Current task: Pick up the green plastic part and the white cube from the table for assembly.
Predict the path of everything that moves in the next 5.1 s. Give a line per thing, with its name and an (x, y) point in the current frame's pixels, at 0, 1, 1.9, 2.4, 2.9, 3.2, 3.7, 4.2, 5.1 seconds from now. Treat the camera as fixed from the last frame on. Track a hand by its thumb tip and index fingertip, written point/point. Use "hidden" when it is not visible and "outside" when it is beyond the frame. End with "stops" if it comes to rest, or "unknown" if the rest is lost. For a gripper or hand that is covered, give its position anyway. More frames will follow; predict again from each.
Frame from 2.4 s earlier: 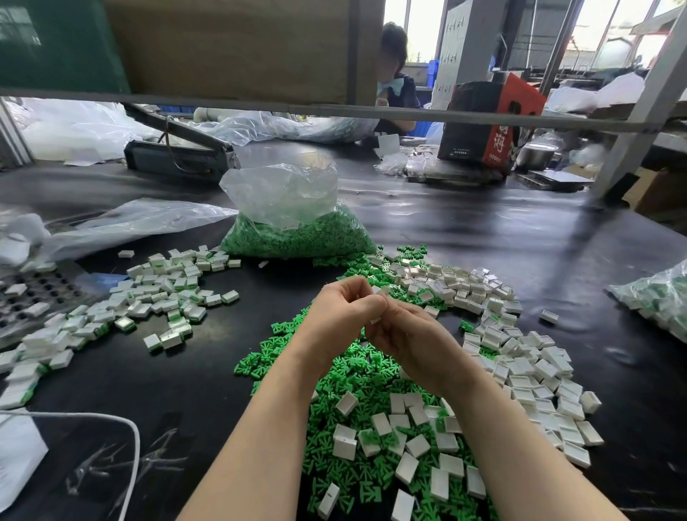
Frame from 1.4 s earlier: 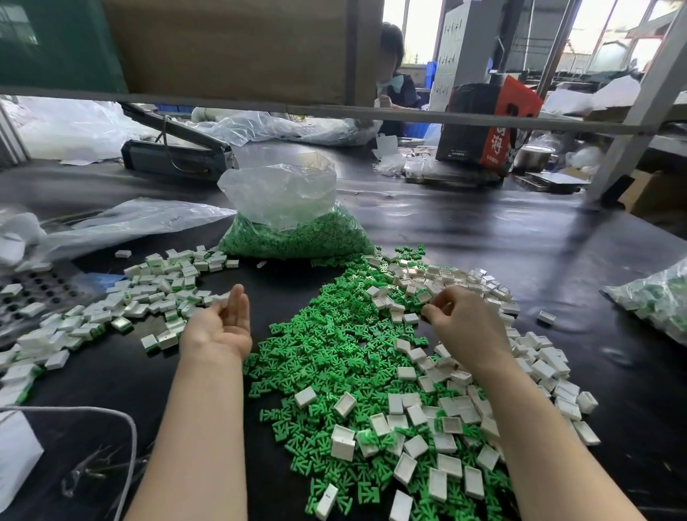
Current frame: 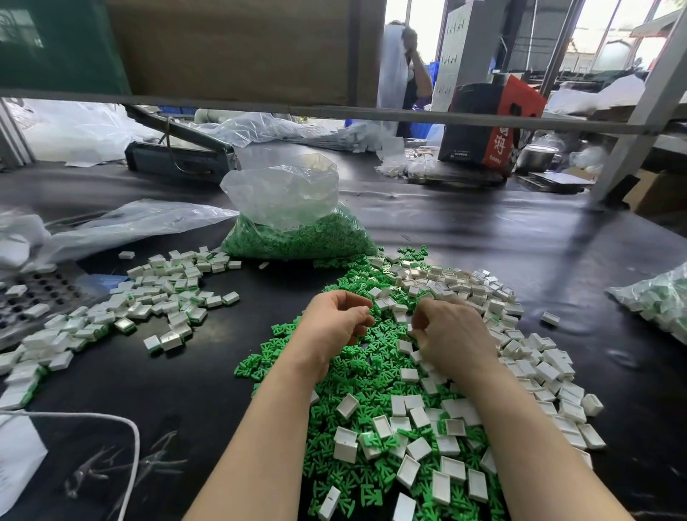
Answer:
white plastic cube shell: hidden hidden (352, 285) (360, 281) (363, 281) (365, 280) (369, 283) (372, 299) hidden
small green plastic clip: hidden hidden hidden hidden (383, 282) (382, 282) (381, 280) (379, 295) (375, 320)
left hand: (364, 309)/(371, 307) (376, 297)/(369, 281) (357, 290)/(351, 282) (365, 286)/(358, 279) (367, 283)/(364, 277) (370, 282)/(367, 277) (373, 285)/(372, 279) (371, 297)/(372, 291) (369, 320)/(373, 323)
right hand: (411, 321)/(413, 316) (368, 340)/(363, 318) (380, 336)/(375, 330) (379, 302)/(375, 294) (393, 278)/(393, 271) (392, 284)/(382, 269) (383, 284)/(387, 278) (380, 302)/(378, 315) (375, 322)/(388, 342)

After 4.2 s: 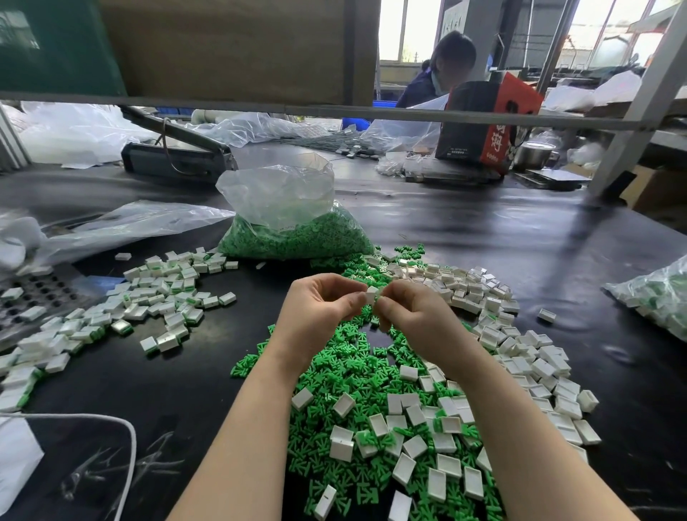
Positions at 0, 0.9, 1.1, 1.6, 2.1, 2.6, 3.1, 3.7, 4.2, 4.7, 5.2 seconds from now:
white plastic cube shell: (367, 298) hidden hidden hidden (367, 301) (367, 301) (369, 306) (371, 311) (371, 318) stops
small green plastic clip: (374, 293) (371, 319) (370, 320) (371, 320) (377, 304) (377, 301) (373, 311) (375, 307) (372, 308) (373, 311) (375, 314)
left hand: (367, 296)/(367, 290) (365, 319)/(369, 322) (364, 319)/(369, 324) (365, 319)/(370, 324) (367, 305)/(371, 302) (367, 302)/(370, 305) (365, 309)/(367, 322) (370, 307)/(372, 327) (372, 315)/(373, 332) (369, 322)/(365, 339) (370, 317)/(378, 317)
right hand: (376, 301)/(374, 313) (371, 321)/(384, 341) (371, 323)/(385, 343) (371, 324)/(384, 343) (379, 302)/(380, 322) (380, 303)/(379, 319) (373, 316)/(380, 330) (375, 307)/(380, 336) (372, 319)/(376, 339) (368, 325)/(383, 347) (374, 310)/(384, 341)

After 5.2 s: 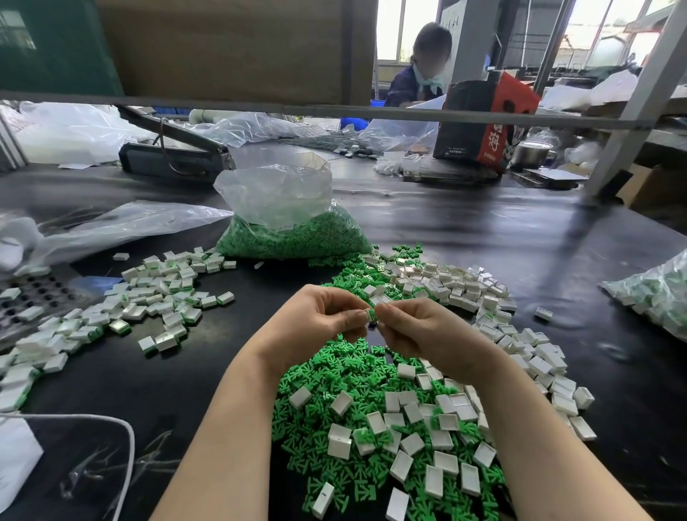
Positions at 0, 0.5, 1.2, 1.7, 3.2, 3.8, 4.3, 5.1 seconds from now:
left hand: (368, 316)/(376, 315) (372, 314)/(382, 312) (372, 313)/(383, 312) (373, 313)/(385, 307) (366, 318)/(369, 323) (362, 302)/(358, 319) (361, 304)/(358, 322) (362, 310)/(365, 325)
right hand: (371, 308)/(381, 340) (378, 295)/(356, 325) (377, 292)/(357, 321) (377, 294)/(356, 321) (369, 303)/(374, 330) (367, 304)/(371, 327) (365, 303)/(370, 330) (364, 312)/(371, 339)

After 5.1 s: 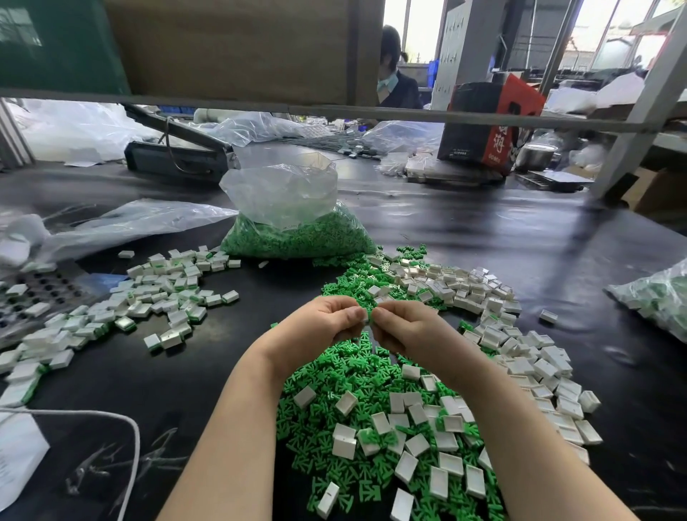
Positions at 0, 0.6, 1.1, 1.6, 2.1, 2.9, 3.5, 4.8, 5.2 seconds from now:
left hand: (367, 310)/(370, 325) (368, 310)/(370, 325) (370, 316)/(371, 330) (367, 312)/(364, 329) (368, 318)/(368, 332) (362, 301)/(361, 326) (364, 305)/(363, 330) (369, 319)/(362, 336) (365, 324)/(368, 341)
right hand: (369, 312)/(377, 339) (368, 310)/(380, 335) (368, 318)/(382, 340) (367, 311)/(377, 337) (367, 319)/(376, 340) (373, 311)/(376, 320) (365, 314)/(374, 327) (368, 321)/(378, 342) (365, 322)/(367, 344)

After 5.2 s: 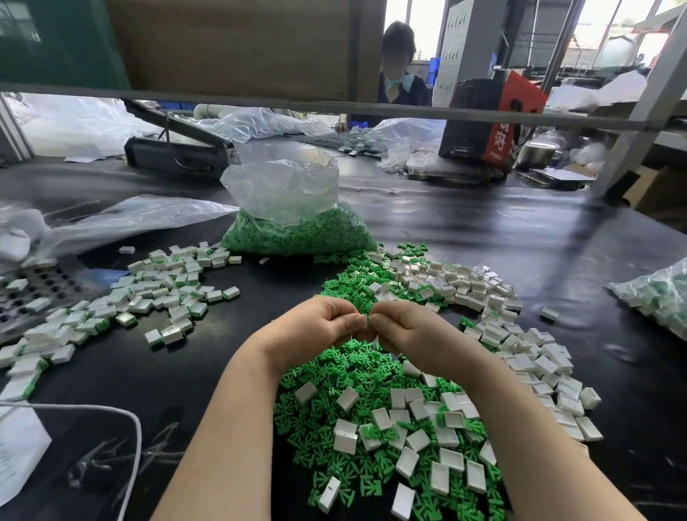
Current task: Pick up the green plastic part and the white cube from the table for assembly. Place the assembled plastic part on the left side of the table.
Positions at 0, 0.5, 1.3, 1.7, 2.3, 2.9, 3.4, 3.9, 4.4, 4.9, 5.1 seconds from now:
white plastic cube shell: hidden (376, 342) (347, 403) stops
white plastic cube shell: hidden hidden hidden hidden (348, 291) (362, 290) (371, 287) (375, 288) (376, 290) hidden hidden
left hand: (366, 320)/(369, 337) (366, 291)/(351, 331) (362, 313)/(357, 312) (376, 303)/(375, 301) (356, 296)/(359, 282) (370, 294)/(363, 287) (372, 291)/(372, 287) (377, 290)/(373, 287) (376, 291)/(372, 286) (371, 307)/(373, 313) (370, 315)/(368, 333)
right hand: (366, 319)/(369, 340) (380, 340)/(376, 354) (441, 320)/(425, 296) (390, 304)/(396, 293) (366, 347)/(367, 336) (383, 290)/(382, 284) (385, 289)/(374, 268) (390, 276)/(390, 274) (380, 283)/(381, 285) (377, 308)/(383, 324) (373, 315)/(378, 332)

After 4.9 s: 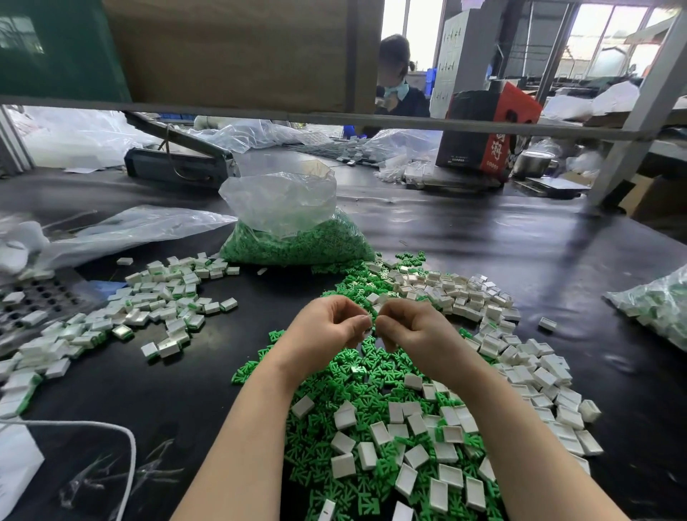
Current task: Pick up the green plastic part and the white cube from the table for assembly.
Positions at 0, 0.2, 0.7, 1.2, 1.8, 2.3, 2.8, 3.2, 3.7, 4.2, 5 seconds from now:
left hand: (368, 319)/(371, 325) (367, 327)/(365, 345) (373, 329)/(372, 344) (369, 328)/(370, 340) (370, 312)/(361, 340) (372, 321)/(365, 342) (371, 321)/(367, 339) (369, 318)/(363, 337) (366, 314)/(358, 338) (371, 328)/(365, 346) (369, 323)/(369, 343)
right hand: (374, 320)/(381, 336) (371, 327)/(376, 344) (374, 332)/(385, 353) (372, 332)/(381, 349) (374, 319)/(373, 339) (372, 328)/(382, 347) (372, 328)/(374, 345) (376, 310)/(378, 348) (369, 319)/(375, 344) (369, 335)/(375, 351) (370, 326)/(371, 350)

